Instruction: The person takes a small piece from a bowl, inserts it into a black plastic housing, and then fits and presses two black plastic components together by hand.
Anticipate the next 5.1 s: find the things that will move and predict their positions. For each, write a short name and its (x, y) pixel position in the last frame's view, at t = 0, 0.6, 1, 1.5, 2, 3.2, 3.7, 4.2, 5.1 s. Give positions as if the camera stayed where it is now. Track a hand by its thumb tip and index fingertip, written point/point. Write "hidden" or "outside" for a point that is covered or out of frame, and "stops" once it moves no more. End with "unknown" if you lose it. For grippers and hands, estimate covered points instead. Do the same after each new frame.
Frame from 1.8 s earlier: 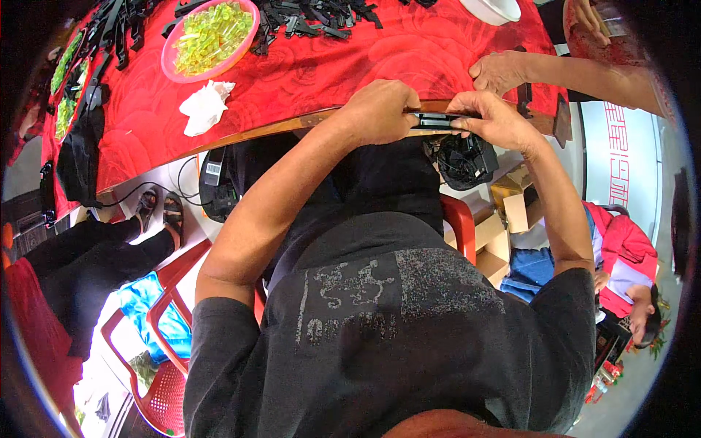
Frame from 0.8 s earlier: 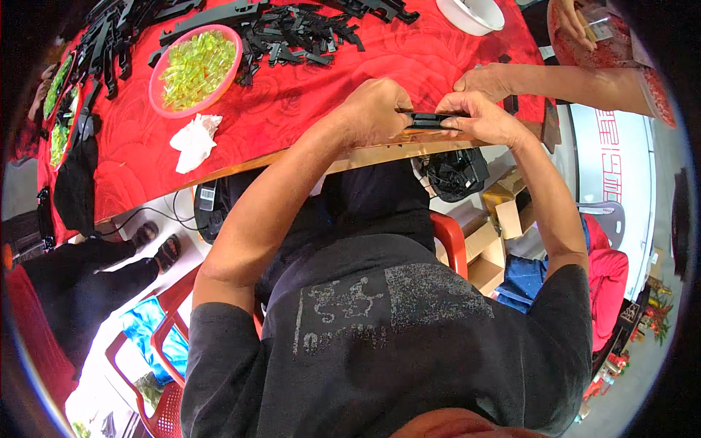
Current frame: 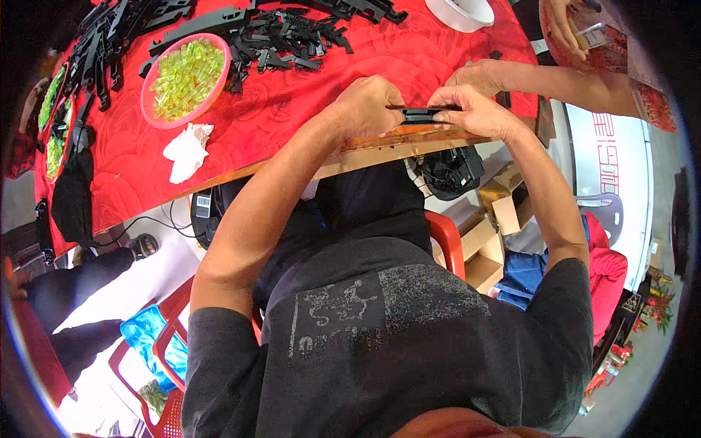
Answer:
black plastic housing: (417, 115) (419, 118) (419, 118) (414, 119) (405, 121) (409, 140) (401, 143) (405, 147) (406, 148)
left hand: (394, 118)/(396, 116) (395, 121)/(395, 116) (394, 119)/(393, 115) (390, 118)/(390, 118) (378, 122)/(380, 118) (397, 146)/(393, 138) (386, 147)/(382, 139) (390, 153)/(384, 147) (395, 156)/(390, 139)
right hand: (435, 120)/(429, 119) (436, 123)/(430, 120) (436, 124)/(429, 121) (432, 123)/(425, 119) (423, 123)/(413, 117) (420, 145)/(413, 131) (417, 146)/(410, 134) (421, 150)/(413, 136) (421, 151)/(410, 139)

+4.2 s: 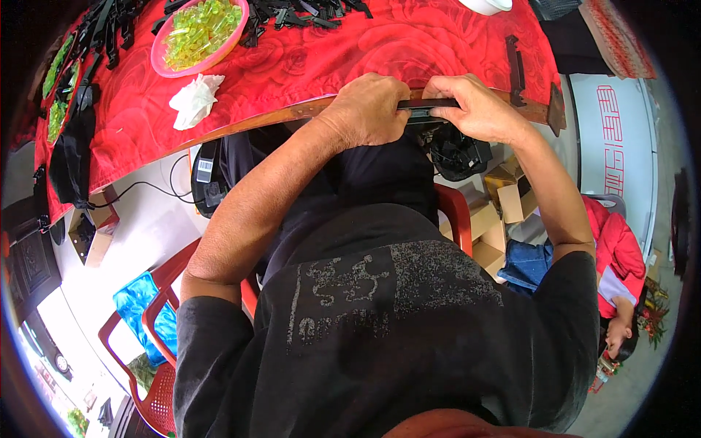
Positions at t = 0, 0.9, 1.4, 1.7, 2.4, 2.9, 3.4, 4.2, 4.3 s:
black plastic housing: (421, 108) (420, 110) (444, 102) (452, 108) (478, 100) (523, 82) (519, 76) (530, 75) (530, 75)
left hand: (405, 114)/(398, 109) (409, 119)/(405, 103) (415, 126)/(432, 80) (416, 145)/(453, 106) (416, 133)/(441, 89) (404, 129)/(420, 89) (399, 134)/(411, 112) (335, 74)/(334, 68) (335, 73)/(334, 68)
right hand: (436, 114)/(428, 101) (435, 117)/(424, 104) (471, 89)/(457, 71) (464, 82)/(452, 69) (505, 93)/(500, 85) (515, 92)/(524, 106) (508, 86)/(529, 96) (448, 7)/outside (441, 2)/outside

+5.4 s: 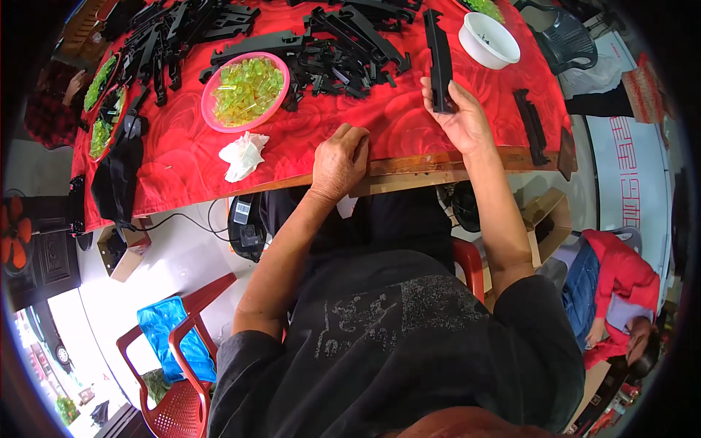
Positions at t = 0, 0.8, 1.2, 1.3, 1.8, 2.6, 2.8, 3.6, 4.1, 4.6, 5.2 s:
black plastic housing: (439, 62) (441, 118) (433, 121) (432, 121) (422, 126) (411, 136) stops
small yellow-green translucent vial: hidden hidden hidden hidden (274, 76) hidden hidden hidden (413, 133) stops
left hand: (366, 141)/(366, 137) (276, 82)/(275, 83) (284, 72)/(273, 83) (286, 71)/(274, 81) (291, 68)/(282, 74) (404, 119)/(401, 109) (403, 119)/(400, 111) (412, 137)/(410, 118) (403, 134)/(392, 105) (409, 146)/(411, 124) (406, 145)/(397, 110)
right hand: (451, 81)/(434, 79) (437, 143)/(428, 127) (422, 152)/(426, 129) (421, 152)/(426, 129) (422, 152)/(422, 132) (412, 160)/(412, 139) (413, 159)/(412, 138) (414, 156)/(408, 140) (412, 157)/(408, 141) (409, 160)/(407, 140) (407, 161)/(406, 144)

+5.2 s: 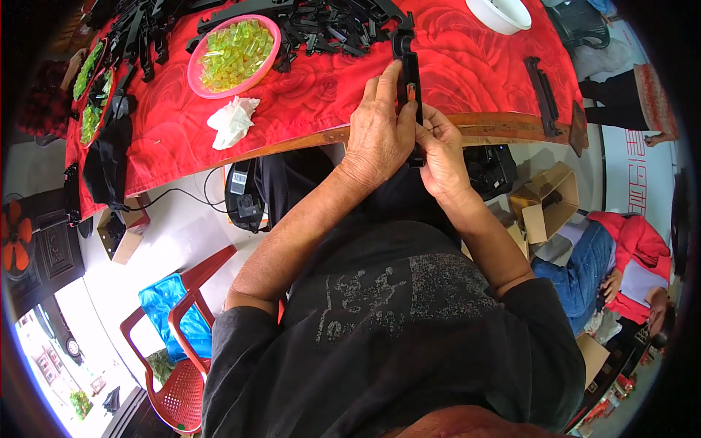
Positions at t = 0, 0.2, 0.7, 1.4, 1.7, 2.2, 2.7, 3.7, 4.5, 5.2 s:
black plastic housing: (411, 99) (409, 99) (413, 97) (411, 97) (414, 97) (410, 98) (410, 106) (418, 114) (432, 120) (437, 115)
small yellow-green translucent vial: (411, 93) (410, 96) hidden hidden hidden hidden hidden hidden (426, 132) hidden
left hand: (407, 104)/(397, 66) (405, 106)/(390, 72) (413, 114)/(414, 88) (413, 116)/(414, 89) (416, 122)/(417, 94) (415, 125)/(415, 99) (422, 131)/(414, 105) (414, 144)/(416, 118) (412, 142)/(411, 115) (414, 135)/(406, 132)
right hand: (409, 122)/(408, 104) (406, 125)/(407, 108) (407, 124)/(409, 103) (408, 127)/(410, 108) (408, 129)/(411, 111) (399, 134)/(406, 115) (406, 131)/(406, 119) (436, 121)/(422, 124) (440, 121)/(437, 115) (436, 120)/(439, 115)

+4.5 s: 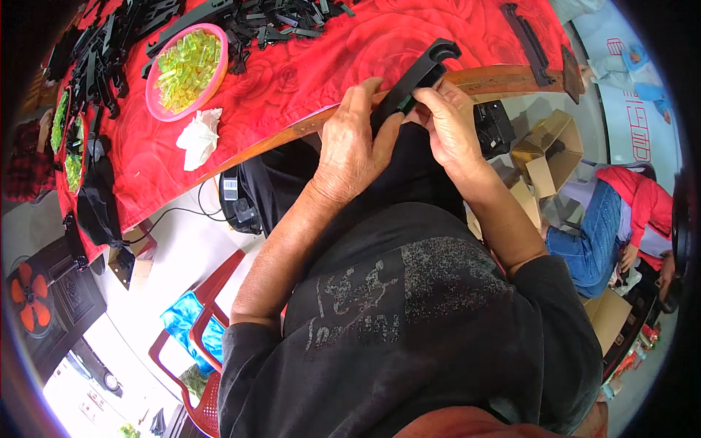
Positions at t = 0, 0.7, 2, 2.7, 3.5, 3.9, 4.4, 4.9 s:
black plastic housing: (409, 89) (413, 82) (415, 83) (412, 83) (406, 79) (405, 76) (404, 76) (396, 81)
left hand: (391, 116)/(383, 87) (391, 108)/(383, 106) (411, 102)/(392, 107) (399, 113)/(394, 93) (404, 129)/(406, 96) (398, 127)/(404, 93) (397, 131)/(403, 91) (387, 136)/(395, 89)
right hand: (417, 88)/(413, 82) (412, 87)/(415, 81) (432, 72)/(423, 97) (427, 71)/(420, 95) (428, 55)/(420, 86) (424, 53)/(413, 77) (424, 52)/(412, 80) (410, 58)/(409, 91)

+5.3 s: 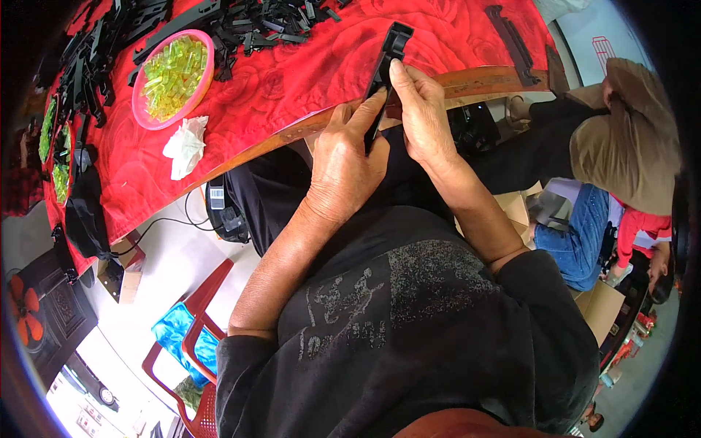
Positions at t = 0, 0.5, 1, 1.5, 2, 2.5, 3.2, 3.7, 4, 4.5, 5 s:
black plastic housing: (382, 84) (378, 85) (390, 86) (396, 89) (397, 92) (398, 91) (399, 93) (401, 88) (395, 88) (388, 89) (384, 91)
left hand: (372, 140)/(380, 95) (366, 137)/(374, 96) (382, 140)/(385, 108) (387, 142)/(390, 118) (389, 145)/(389, 125) (394, 145)/(395, 113) (395, 142)/(395, 100) (389, 119)/(382, 103) (386, 119)/(378, 111) (383, 121)/(374, 119) (381, 114)/(368, 117)
right hand: (394, 61)/(393, 94) (389, 64)/(387, 95) (405, 63)/(393, 87) (414, 65)/(392, 78) (416, 68)/(395, 84) (419, 67)/(400, 85) (417, 66)/(401, 86) (418, 66)/(406, 89) (411, 73)/(401, 96) (400, 80)/(398, 108) (395, 88)/(391, 113)

